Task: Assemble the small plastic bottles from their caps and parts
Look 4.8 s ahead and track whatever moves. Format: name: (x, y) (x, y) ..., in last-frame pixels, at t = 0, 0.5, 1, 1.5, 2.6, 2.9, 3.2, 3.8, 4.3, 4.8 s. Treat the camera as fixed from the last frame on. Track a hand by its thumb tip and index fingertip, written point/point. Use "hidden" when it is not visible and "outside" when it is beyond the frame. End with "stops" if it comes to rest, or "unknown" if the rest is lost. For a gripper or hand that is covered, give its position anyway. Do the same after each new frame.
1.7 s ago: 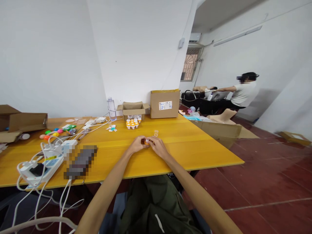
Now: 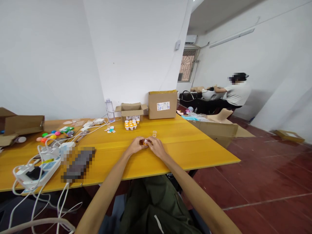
left hand: (149, 146)/(145, 146) (148, 146)/(145, 145) (147, 146)/(145, 145) (147, 146)/(147, 143) (146, 141)/(145, 136) (146, 141)/(145, 137) (146, 141)/(145, 137) (146, 142)/(146, 137) (146, 142)/(145, 137) (147, 139)/(145, 137)

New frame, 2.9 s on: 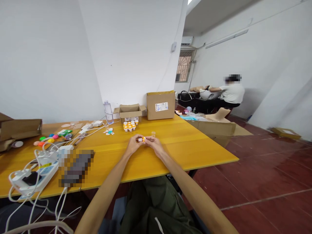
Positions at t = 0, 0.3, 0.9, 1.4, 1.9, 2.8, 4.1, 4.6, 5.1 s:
clear plastic cap: (153, 134) (153, 134) (153, 134) (153, 134) (153, 134) (153, 134) (153, 135) (148, 137) (146, 141)
right hand: (143, 140)/(144, 139) (143, 140)/(144, 140) (144, 140)/(144, 141) (144, 139)/(143, 141) (144, 139)/(145, 140) (145, 139)/(145, 142) (151, 138)/(149, 136) (148, 138)/(146, 134) (145, 142)/(142, 139)

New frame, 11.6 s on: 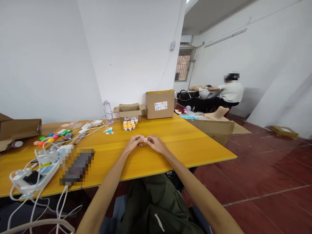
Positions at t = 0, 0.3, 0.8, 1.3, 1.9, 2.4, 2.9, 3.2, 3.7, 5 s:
small bottle with orange collar: (144, 140) (144, 139) (144, 139) (144, 140) (144, 139) (144, 140) (144, 140) (144, 139) (143, 140) (142, 122)
left hand: (145, 137)/(144, 140) (145, 137)/(145, 140) (145, 137)/(145, 140) (145, 137)/(145, 140) (145, 137)/(145, 141) (145, 138)/(145, 140) (145, 138)/(145, 141) (145, 138)/(145, 139) (147, 142)/(144, 137) (133, 134)/(133, 137)
right hand: (143, 141)/(145, 142) (142, 142)/(145, 142) (143, 143)/(145, 141) (143, 143)/(144, 140) (143, 140)/(145, 142) (143, 141)/(145, 142) (143, 140)/(145, 142) (143, 141)/(145, 142) (143, 144)/(146, 146) (140, 126)/(140, 122)

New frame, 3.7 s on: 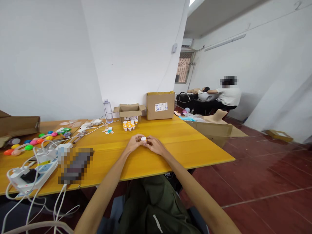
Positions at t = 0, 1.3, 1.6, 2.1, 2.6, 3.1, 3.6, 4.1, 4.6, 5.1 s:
small bottle with orange collar: (143, 140) (142, 123) (137, 124) stops
bunch of small white and teal parts: (108, 131) (108, 131) (108, 131) (108, 131) (108, 131) (108, 131) (106, 130) (106, 131) (108, 135) (121, 144)
left hand: (146, 142)/(144, 138) (133, 134)/(132, 137) (132, 135)/(132, 138) (135, 139)/(135, 141) (131, 136)/(132, 137) (124, 150)/(125, 154) (124, 157)/(126, 160) (125, 156)/(127, 160) stops
right hand: (142, 145)/(145, 147) (140, 126)/(139, 123) (137, 128)/(136, 123) (137, 132)/(138, 125) (129, 143)/(127, 137) (106, 138)/(111, 127) (100, 135)/(102, 129) (101, 136)/(103, 134) (103, 140)/(104, 139) (117, 150)/(117, 149)

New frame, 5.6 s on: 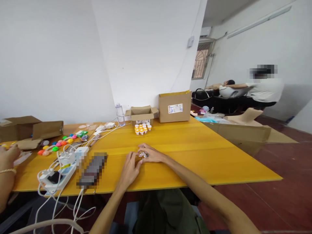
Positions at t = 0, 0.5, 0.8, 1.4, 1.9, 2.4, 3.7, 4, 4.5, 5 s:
bunch of small white and teal parts: (143, 155) (148, 155) (148, 155) (149, 154) stops
clear plastic cap: hidden hidden (143, 145) (154, 143) stops
left hand: (140, 160)/(141, 156) (146, 164)/(148, 155) (146, 163)/(148, 155) (147, 164)/(149, 155) (146, 164)/(148, 154) (146, 164)/(148, 155) (144, 163)/(149, 156) (146, 164)/(151, 156) stops
right hand: (139, 164)/(135, 155) (144, 154)/(140, 148) (141, 149)/(139, 145) (151, 144)/(151, 142) (153, 148)/(150, 147) (151, 160)/(148, 157) (154, 157)/(152, 158) stops

